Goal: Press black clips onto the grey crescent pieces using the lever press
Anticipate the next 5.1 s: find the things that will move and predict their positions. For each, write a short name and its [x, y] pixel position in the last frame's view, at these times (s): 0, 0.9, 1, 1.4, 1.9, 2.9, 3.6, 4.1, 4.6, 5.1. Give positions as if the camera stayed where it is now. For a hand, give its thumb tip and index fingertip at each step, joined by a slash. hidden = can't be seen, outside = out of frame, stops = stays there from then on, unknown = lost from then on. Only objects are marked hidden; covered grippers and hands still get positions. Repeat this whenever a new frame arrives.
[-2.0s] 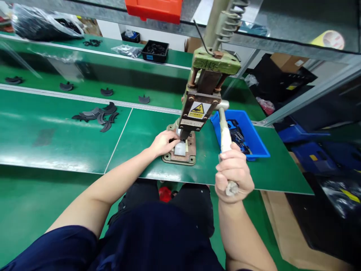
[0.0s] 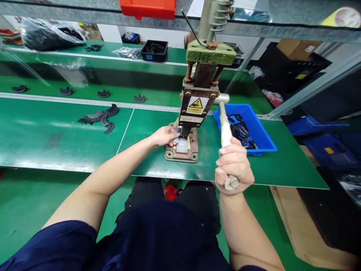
grey crescent piece: [177, 132] [177, 133] [178, 136] [134, 132] hidden hidden hidden hidden hidden hidden
grey crescent piece: [110, 128] [110, 128] [110, 128] [110, 128] [116, 124] [170, 133] [173, 134] stops
left hand: [183, 135]/[176, 136] [183, 133]/[176, 137] [182, 134]/[176, 138] [141, 132]/[140, 130] [121, 129]/[115, 126] [176, 135]/[171, 136] [178, 134]/[173, 136] [179, 134]/[172, 136] [179, 135]/[173, 136] [182, 137]/[177, 137]

